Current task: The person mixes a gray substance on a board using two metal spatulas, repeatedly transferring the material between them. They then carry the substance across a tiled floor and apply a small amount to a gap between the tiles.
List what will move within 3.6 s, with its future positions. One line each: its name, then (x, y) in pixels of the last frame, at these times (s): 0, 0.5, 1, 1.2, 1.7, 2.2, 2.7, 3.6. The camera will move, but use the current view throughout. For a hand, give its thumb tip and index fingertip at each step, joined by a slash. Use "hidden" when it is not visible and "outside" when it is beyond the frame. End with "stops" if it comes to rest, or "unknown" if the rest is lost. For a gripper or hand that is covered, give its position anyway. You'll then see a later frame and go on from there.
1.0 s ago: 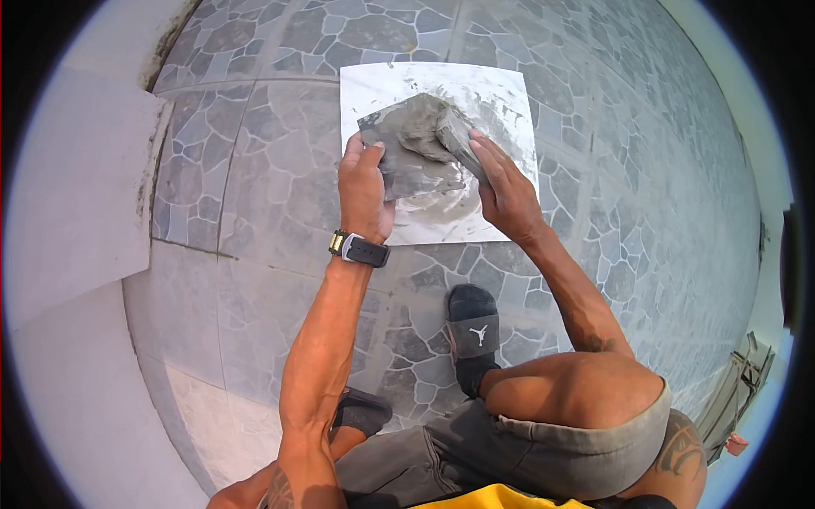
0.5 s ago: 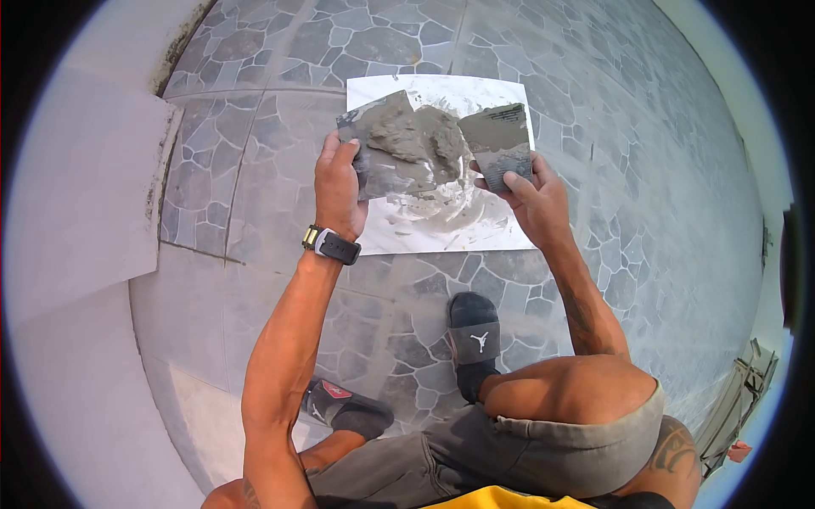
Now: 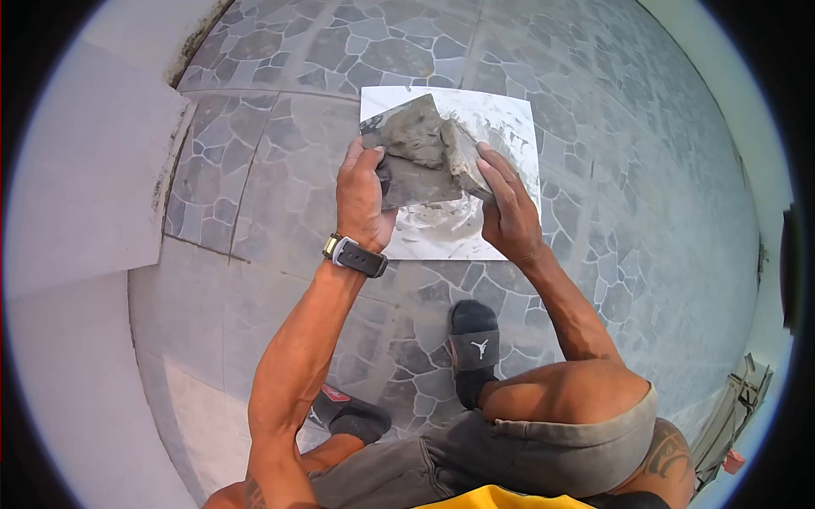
wide metal spatula blade: (410, 153) (407, 159) (423, 161) (425, 162) (408, 160) (419, 157) (420, 161) (408, 166)
metal scraper with dark grip and printed text: (467, 160) (511, 157) (506, 159) (499, 164) (515, 166) (494, 155) (492, 151) (493, 173)
lump of gray mortar: (416, 134) (414, 143) (429, 144) (432, 144) (415, 146) (424, 139) (421, 142) (419, 150)
left hand: (381, 148)/(391, 129) (377, 150)/(388, 131) (394, 150)/(402, 130) (400, 149)/(405, 128) (382, 154)/(386, 135) (390, 154)/(398, 134) (390, 158)/(395, 143) (380, 158)/(382, 134)
right hand: (492, 193)/(479, 163) (538, 183)/(525, 157) (534, 179)/(521, 154) (534, 186)/(514, 160) (537, 188)/(523, 165) (507, 180)/(502, 156) (493, 190)/(508, 152) (521, 190)/(503, 165)

